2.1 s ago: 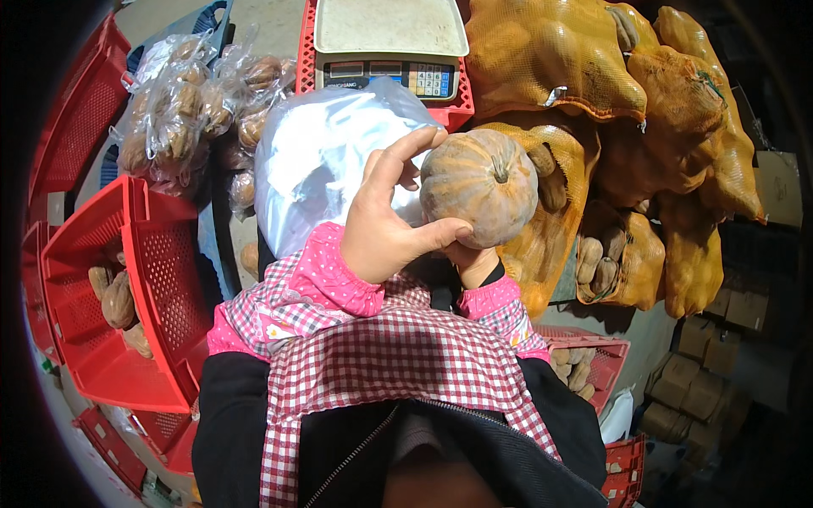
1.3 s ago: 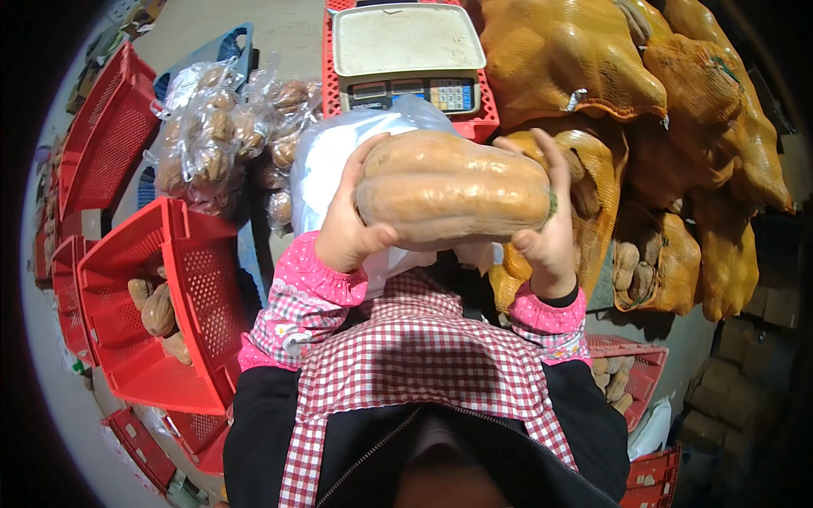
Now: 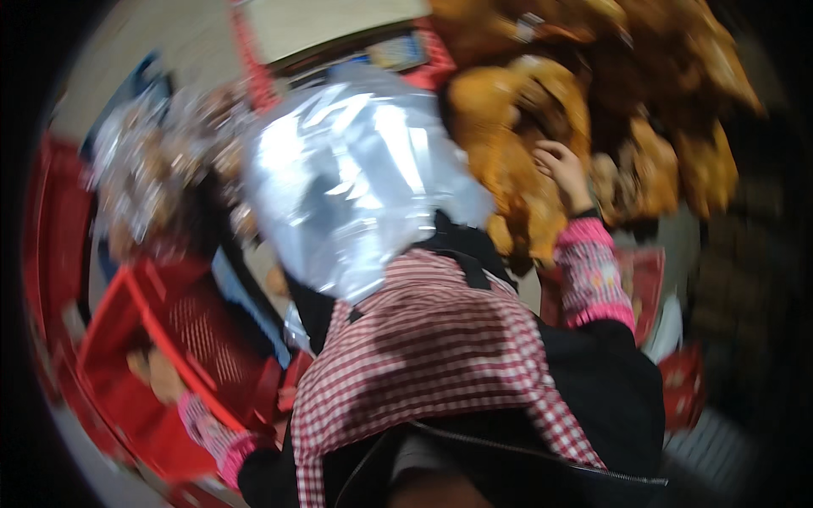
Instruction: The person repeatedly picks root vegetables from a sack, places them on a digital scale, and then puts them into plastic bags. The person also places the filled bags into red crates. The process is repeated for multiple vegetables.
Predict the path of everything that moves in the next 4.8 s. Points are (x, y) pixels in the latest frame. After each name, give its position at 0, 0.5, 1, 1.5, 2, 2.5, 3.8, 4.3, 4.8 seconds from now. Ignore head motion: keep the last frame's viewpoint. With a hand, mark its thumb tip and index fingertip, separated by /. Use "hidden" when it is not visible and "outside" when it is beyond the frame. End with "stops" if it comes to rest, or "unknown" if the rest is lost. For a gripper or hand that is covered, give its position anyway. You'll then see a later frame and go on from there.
long yellow-green squash: hidden hidden (520, 215) (523, 183) (548, 140) (489, 143) (138, 279) (147, 342) hidden
open orange mesh sack: (521, 152) (526, 156) (520, 161) (527, 133) (527, 133) (527, 133) (527, 133) (527, 133) (516, 159)
left hand: (134, 349)/(137, 348) (85, 326)/(83, 325) (348, 142)/(356, 130) (374, 152)/(381, 145) (507, 146)/(493, 138) (499, 214)/(454, 99) (136, 343)/(144, 242) (122, 348)/(133, 337) (72, 346)/(70, 348)
right hand: (539, 153)/(537, 146) (533, 178)/(534, 174) (480, 216)/(495, 198) (512, 187)/(547, 178) (597, 174)/(569, 121) (534, 132)/(474, 114) (382, 193)/(358, 156) (519, 128)/(515, 119) (550, 207)/(553, 205)

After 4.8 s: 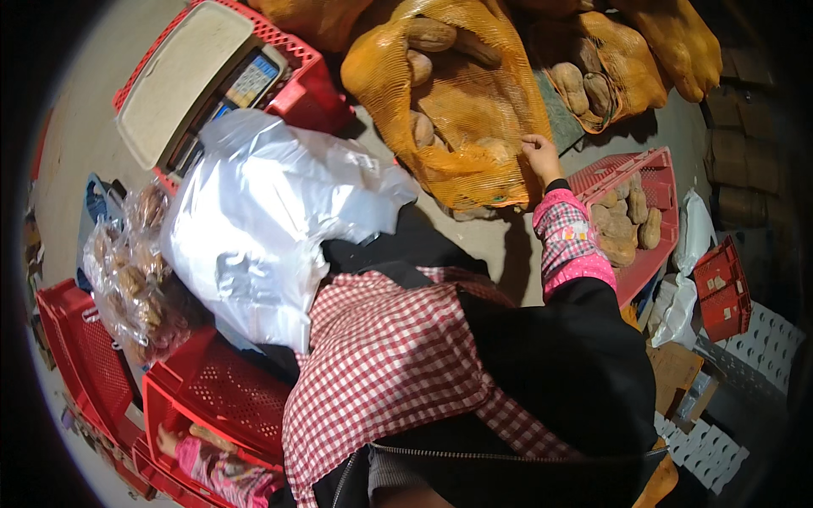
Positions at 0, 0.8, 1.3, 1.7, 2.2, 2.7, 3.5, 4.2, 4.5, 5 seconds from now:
green and orange mottled squash: (493, 152) (489, 147) (411, 74) (189, 244) (176, 269) (175, 296) (190, 278) (203, 276) (183, 231) (170, 117)
open orange mesh sack: (451, 108) (446, 78) stops
left hand: (136, 439)/(136, 441) (135, 326)/(132, 311) (316, 213)/(279, 146) (167, 289)/(188, 201) (157, 315)/(168, 236) (172, 336)/(166, 256) (182, 324)/(192, 241) (236, 313)/(183, 245) (189, 285)/(163, 231) (190, 157)/(132, 140)
right hand: (518, 141)/(521, 137) (487, 141)/(489, 136) (481, 125)/(437, 56) (261, 244)/(236, 108) (222, 312)/(208, 228) (224, 313)/(208, 229) (261, 285)/(194, 216) (232, 231)/(225, 207) (248, 232)/(183, 137) (218, 123)/(186, 53)

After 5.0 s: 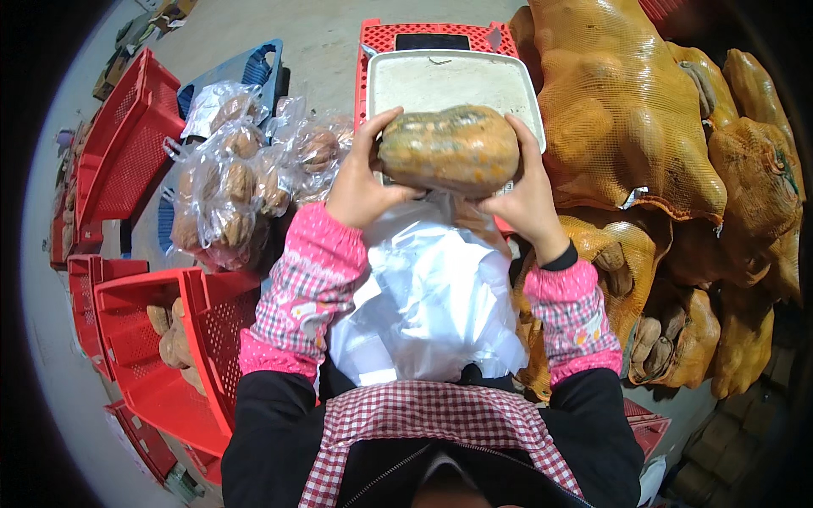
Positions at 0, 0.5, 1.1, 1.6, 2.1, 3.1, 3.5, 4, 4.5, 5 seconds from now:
green and orange mottled squash: (448, 151) (449, 101) (444, 84) (445, 55) (325, 153) (169, 336) (175, 310) (158, 318) hidden hidden
open orange mesh sack: (603, 279) (603, 279) (603, 279) (603, 279) (603, 279) (603, 279) (603, 279) (603, 279) (562, 305) (559, 303)
left hand: (423, 195)/(396, 114) (410, 129)/(378, 80) (354, 107)/(347, 83) (427, 84)/(417, 30) (267, 170)/(352, 134) (188, 349)/(154, 346) (195, 319)/(169, 322) (161, 298)/(161, 292) (139, 280)/(139, 269) (181, 246)/(183, 233)
right hand: (470, 202)/(506, 117) (476, 140)/(503, 70) (507, 196)/(517, 165) (401, 340)/(403, 287) (411, 323)/(402, 308) (440, 303)/(427, 284) (437, 304)/(426, 287) (442, 352)/(442, 340) (572, 348)/(578, 341) (572, 363)/(576, 358)

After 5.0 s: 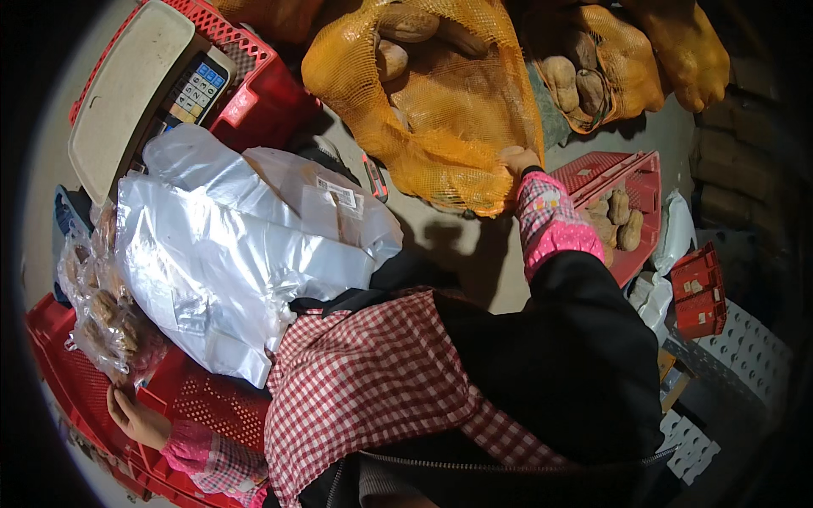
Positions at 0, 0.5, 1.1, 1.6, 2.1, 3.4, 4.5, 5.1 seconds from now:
pear-shaped tan squash: hidden (477, 156) (477, 156) (473, 96) (154, 197) (133, 388) (153, 419) (229, 463)
open orange mesh sack: (429, 108) (426, 104) (431, 96) (397, 80) stops
left hand: (116, 394)/(111, 384) (120, 361)/(115, 353) (131, 344)/(128, 336) (120, 356)/(116, 344) (146, 235)/(132, 143) (146, 421)/(119, 387) (171, 463)/(141, 409) (232, 478)/(230, 455)
right hand: (499, 153)/(501, 145) (494, 172)/(501, 147) (483, 171)/(479, 176) (511, 114)/(459, 91) (264, 240)/(227, 83) (204, 392)/(178, 380) (180, 407)/(154, 390) (337, 71)/(330, 59)

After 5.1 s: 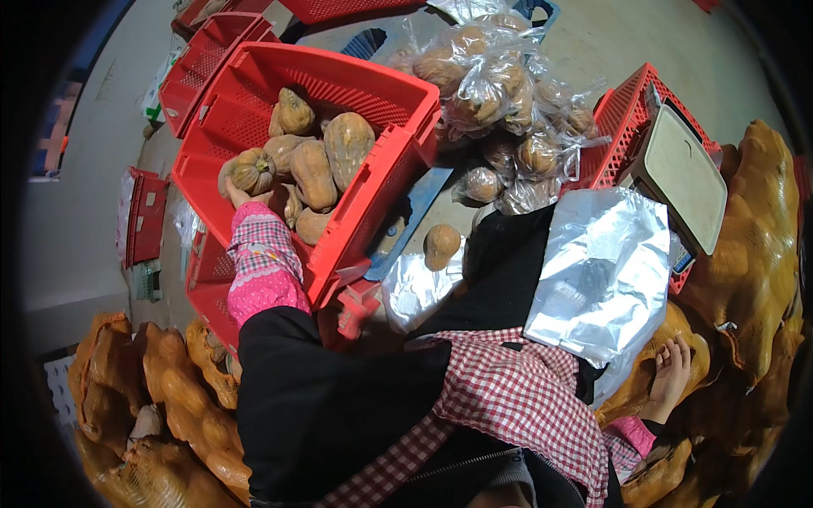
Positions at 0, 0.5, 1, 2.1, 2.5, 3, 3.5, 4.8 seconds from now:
pear-shaped tan squash: (248, 174) (254, 138) stops
orange speckled squash with green stem: hidden hidden hidden (578, 361) (577, 362) (575, 364) (661, 403) (637, 313)
open orange mesh sack: (654, 362) (654, 362) (633, 370) (656, 373) (676, 362) stops
left hand: (228, 174)/(253, 175) (254, 154)/(257, 155) (508, 158)/(524, 139) (610, 293)/(614, 295) (602, 297)/(609, 299) (607, 295)/(610, 294) (644, 359)/(648, 341) (615, 339)/(620, 271)
right hand: (676, 346)/(677, 336) (659, 347)/(660, 337) (597, 385)/(597, 384) (577, 328)/(587, 329) (575, 330)/(583, 336) (590, 360)/(600, 362) (665, 444)/(695, 408) (682, 333)/(687, 305)

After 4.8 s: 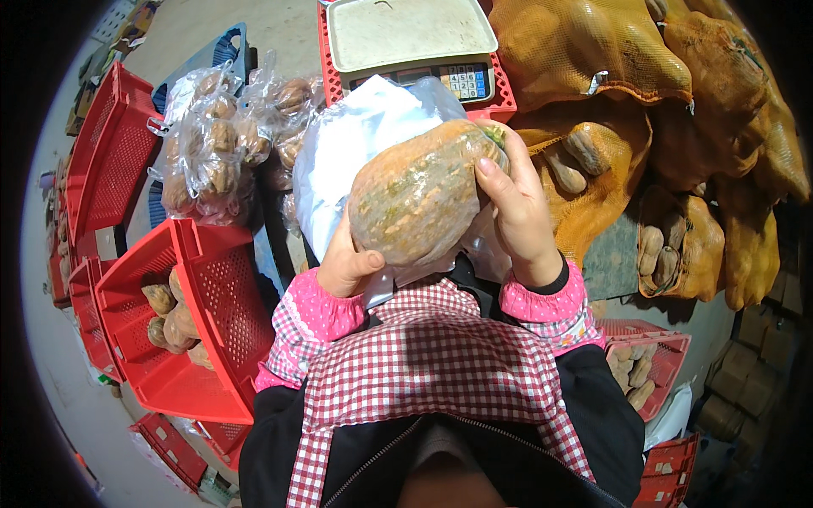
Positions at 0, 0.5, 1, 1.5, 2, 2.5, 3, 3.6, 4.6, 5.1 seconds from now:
orange speckled squash with green stem: (426, 193) (456, 178) (435, 218) (432, 206) (429, 204) (431, 204) (430, 210) (430, 206) (426, 205) (446, 209)
left hand: (384, 257)/(384, 176) (430, 238)/(396, 186) (387, 269)/(409, 186) (382, 231)/(411, 183) (383, 232)/(410, 179) (385, 232)/(408, 178) (387, 242)/(395, 181) (383, 232)/(407, 178) (381, 240)/(402, 181) (401, 248)/(419, 258)
right hand: (482, 159)/(477, 124) (536, 131)/(488, 112) (504, 193)/(487, 129) (467, 201)/(490, 129) (471, 194)/(492, 174) (474, 201)/(493, 188) (478, 208)/(497, 190) (476, 209)/(504, 171) (471, 199)/(491, 150) (509, 238)/(496, 140)

